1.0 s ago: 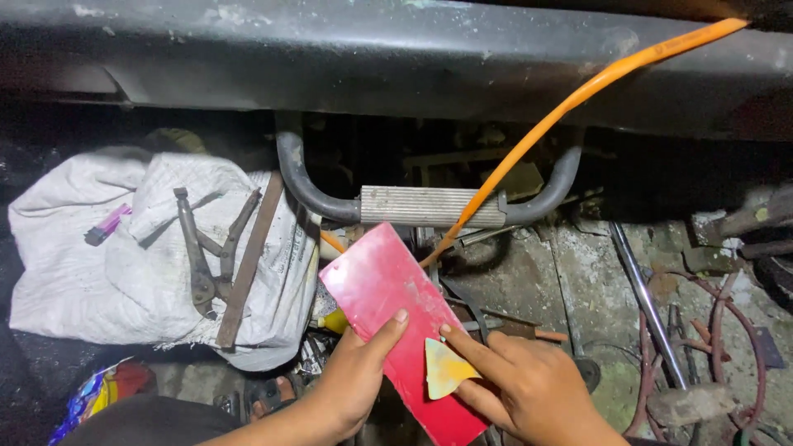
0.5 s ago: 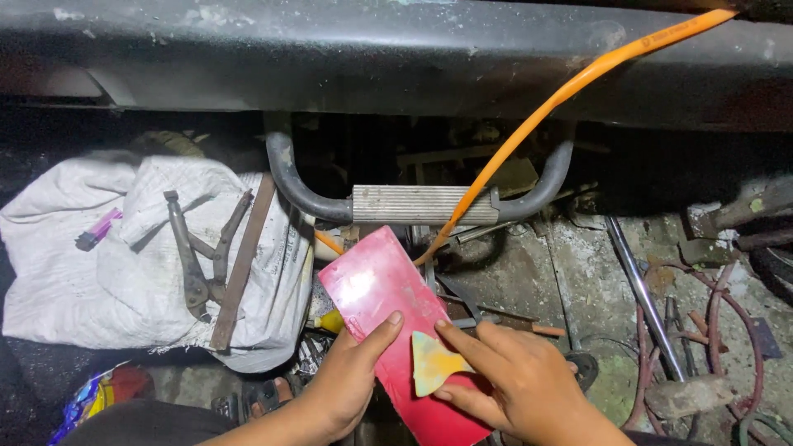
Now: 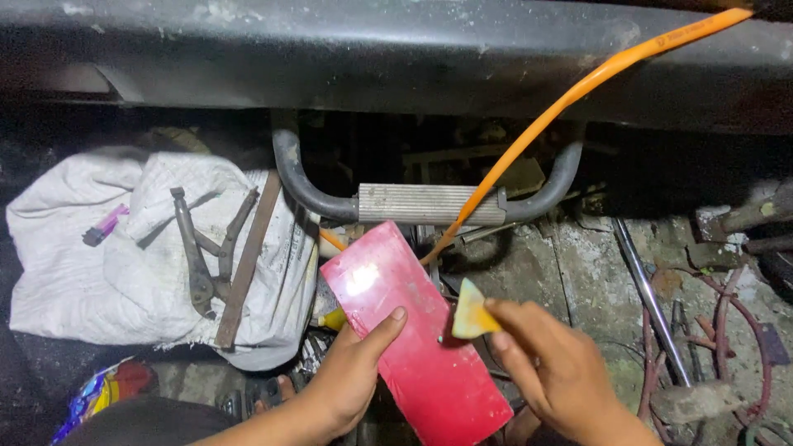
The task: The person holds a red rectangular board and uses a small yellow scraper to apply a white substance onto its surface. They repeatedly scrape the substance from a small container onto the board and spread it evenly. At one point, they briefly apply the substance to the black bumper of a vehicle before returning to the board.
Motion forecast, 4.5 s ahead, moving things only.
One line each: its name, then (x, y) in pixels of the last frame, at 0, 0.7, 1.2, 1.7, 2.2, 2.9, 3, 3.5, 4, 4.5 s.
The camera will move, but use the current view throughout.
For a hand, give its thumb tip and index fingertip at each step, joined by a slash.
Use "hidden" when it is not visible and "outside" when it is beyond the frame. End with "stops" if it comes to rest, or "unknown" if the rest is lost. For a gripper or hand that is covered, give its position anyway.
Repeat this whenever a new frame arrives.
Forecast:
red rectangular board: (416, 336) (416, 340) (434, 365) (422, 344) (428, 356) (436, 366) (432, 358) (420, 348) stops
small yellow scraper: (480, 316) (451, 348) (455, 346) (460, 346) (452, 333) (460, 328) (459, 341) (456, 348) (451, 339) (449, 335)
left hand: (400, 313)/(410, 298) (409, 321)/(423, 317) (426, 348)/(449, 337) (402, 314)/(427, 316) (412, 322)/(436, 314) (414, 324)/(445, 325) (404, 318)/(433, 316) (402, 308)/(430, 317) (397, 298)/(422, 315) (405, 304)/(430, 330)
right hand: (499, 342)/(488, 306) (480, 359)/(456, 332) (483, 356)/(457, 331) (490, 356)/(462, 332) (480, 346)/(454, 319) (489, 341)/(463, 312) (489, 352)/(460, 325) (489, 354)/(456, 334) (482, 352)/(453, 327) (482, 345)/(452, 324)

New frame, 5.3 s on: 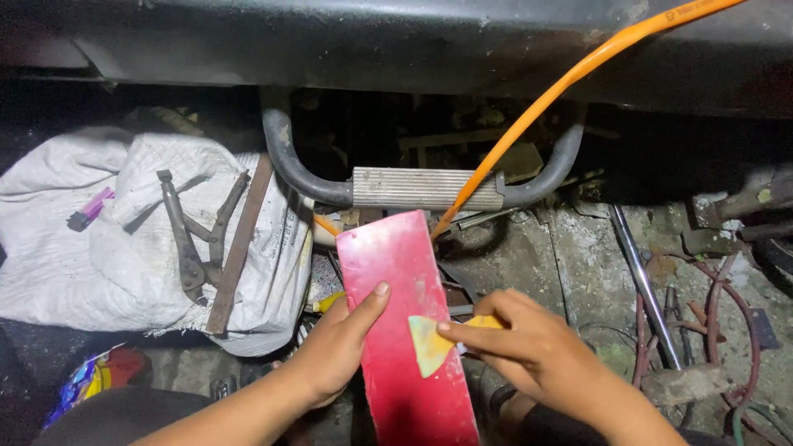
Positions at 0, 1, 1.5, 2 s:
small yellow scraper: (441, 339) (430, 327) (433, 341) (444, 330)
left hand: (388, 287)/(417, 295) (402, 297)/(427, 323) (391, 285)/(420, 311) (393, 291)/(423, 312)
right hand: (477, 347)/(443, 330) (460, 337)/(431, 316) (465, 351)/(434, 326) (478, 339)/(446, 316)

